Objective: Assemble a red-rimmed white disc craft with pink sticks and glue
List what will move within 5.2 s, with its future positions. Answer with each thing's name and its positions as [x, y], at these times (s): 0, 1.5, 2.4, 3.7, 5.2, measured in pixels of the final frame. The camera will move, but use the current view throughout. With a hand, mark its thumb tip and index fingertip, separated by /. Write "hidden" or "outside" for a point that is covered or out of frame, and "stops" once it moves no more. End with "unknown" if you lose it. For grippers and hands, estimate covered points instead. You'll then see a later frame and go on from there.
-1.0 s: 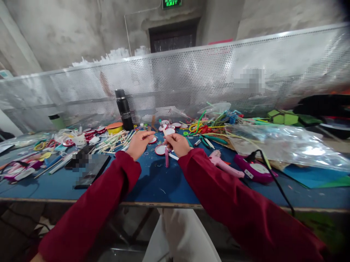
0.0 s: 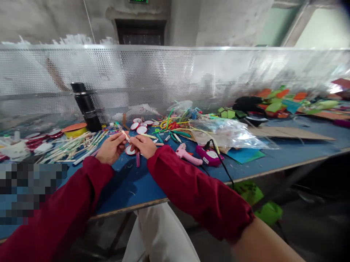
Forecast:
wooden craft stick with teal tip: [124, 133] [130, 143] [127, 141] stops
pink hot glue gun: [185, 154] [164, 145] [151, 149] [146, 154] [146, 154]
left hand: [126, 136]/[127, 133] [130, 141]/[133, 139] [128, 136]/[133, 138] [127, 138]/[129, 139] [128, 139]/[131, 140]
right hand: [129, 136]/[132, 144] [165, 150]/[160, 157] [153, 153]/[148, 151] [148, 159]/[142, 157] [147, 160]/[143, 157]

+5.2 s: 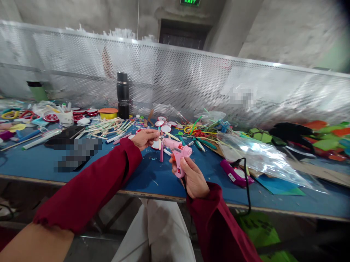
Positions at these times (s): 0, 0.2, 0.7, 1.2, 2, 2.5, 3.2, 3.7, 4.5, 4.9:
left hand: [161, 134]/[162, 135] [161, 134]/[161, 135] [161, 133]/[160, 134] [160, 132]/[160, 133] [160, 131]/[160, 133] [160, 131]/[160, 133] [160, 131]/[160, 132] [159, 130]/[159, 131] [158, 129]/[158, 130] [157, 128]/[157, 129]

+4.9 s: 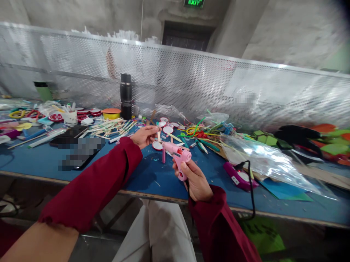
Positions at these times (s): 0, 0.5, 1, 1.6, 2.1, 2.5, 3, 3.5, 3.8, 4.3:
left hand: [160, 129]/[160, 130] [159, 128]/[159, 129] [159, 128]/[159, 129] [158, 128]/[158, 128] [161, 131]/[162, 133] [164, 134]/[163, 135] stops

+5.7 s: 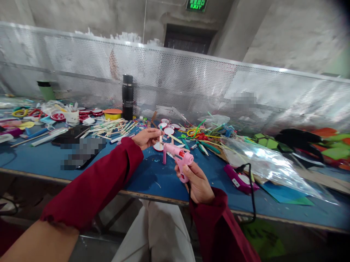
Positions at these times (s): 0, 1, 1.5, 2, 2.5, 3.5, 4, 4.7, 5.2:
wooden craft stick with teal tip: [161, 135] [158, 135] [158, 134] [158, 136] [158, 136] [158, 145] [159, 150] [172, 137] [174, 135]
pink hot glue gun: [181, 157] [183, 158] [185, 160] [208, 169] [205, 174] [234, 185] stops
left hand: [163, 133]/[163, 134] [159, 129]/[160, 130] [157, 128]/[159, 128] [157, 129]/[159, 129] [157, 130]/[158, 129] [160, 137]/[161, 139] [161, 142]/[162, 146] [140, 113]/[141, 116] [128, 121]/[126, 120]
right hand: [183, 165]/[178, 162] [186, 166]/[179, 163] [186, 170]/[183, 158] [211, 177]/[213, 164] [208, 180]/[209, 171] [165, 135]/[161, 133] [164, 139]/[161, 140] [182, 130]/[180, 132] [189, 127]/[187, 129]

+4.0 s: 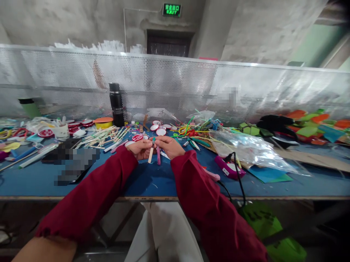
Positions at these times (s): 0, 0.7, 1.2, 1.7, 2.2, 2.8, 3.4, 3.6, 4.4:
wooden craft stick with teal tip: [151, 152] [162, 138] [163, 136] [162, 138] [163, 138] [155, 143] [153, 144] [153, 144] [162, 141]
red-rimmed white disc: [130, 144] [130, 144] [130, 144] [133, 144] [147, 140] [153, 146] [153, 147] [153, 147] [146, 148]
left hand: [153, 145]/[154, 148] [129, 119]/[131, 122] [118, 129]/[116, 128] [137, 149]/[132, 140] [150, 147]/[147, 131] [153, 154]/[152, 137] unknown
right hand: [155, 141]/[152, 143] [169, 131]/[169, 132] [176, 127]/[174, 129] [173, 129]/[172, 131] [173, 129]/[172, 131] [163, 133]/[162, 134] [161, 134]/[162, 135] [161, 134]/[162, 136] [168, 132]/[167, 134]

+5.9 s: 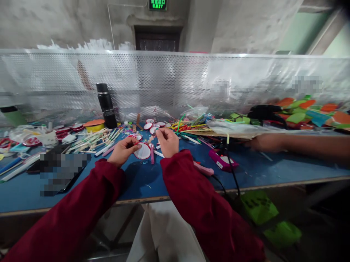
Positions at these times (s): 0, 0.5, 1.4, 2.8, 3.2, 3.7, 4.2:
right hand: [157, 130]/[156, 133] [154, 132]/[152, 134] [149, 136]/[148, 138] [148, 137]/[147, 140] stops

